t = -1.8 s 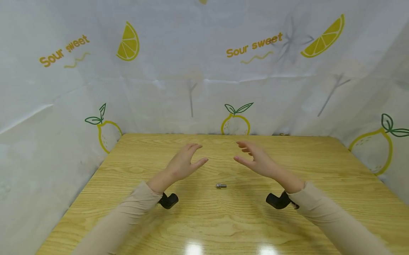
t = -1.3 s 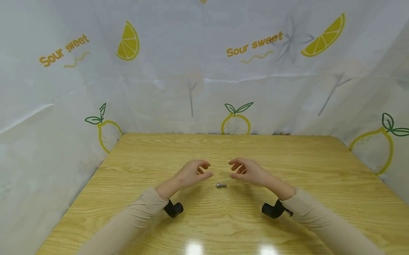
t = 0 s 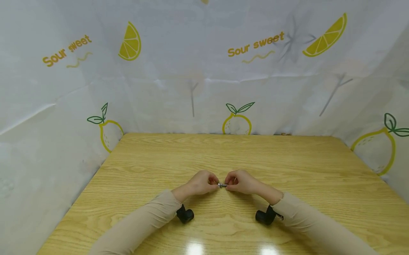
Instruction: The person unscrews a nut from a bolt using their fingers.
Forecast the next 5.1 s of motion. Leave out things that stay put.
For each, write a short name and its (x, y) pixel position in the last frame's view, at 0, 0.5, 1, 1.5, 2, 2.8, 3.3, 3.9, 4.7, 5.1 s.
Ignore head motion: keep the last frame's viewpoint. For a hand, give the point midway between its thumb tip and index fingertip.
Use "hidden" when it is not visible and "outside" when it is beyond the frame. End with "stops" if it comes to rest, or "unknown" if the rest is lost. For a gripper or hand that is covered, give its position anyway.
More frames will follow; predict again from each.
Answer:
silver metal bolt: (222, 185) (222, 186) (222, 175) (221, 166) stops
small silver hex nut: (221, 185) (221, 186) (221, 175) (219, 166) (218, 163) (219, 163) (219, 163) hidden hidden (218, 162)
left hand: (224, 187) (223, 188) (224, 177) (222, 167) stops
right hand: (230, 188) (231, 188) (231, 178) (230, 170) (229, 166) (226, 165) (224, 166) stops

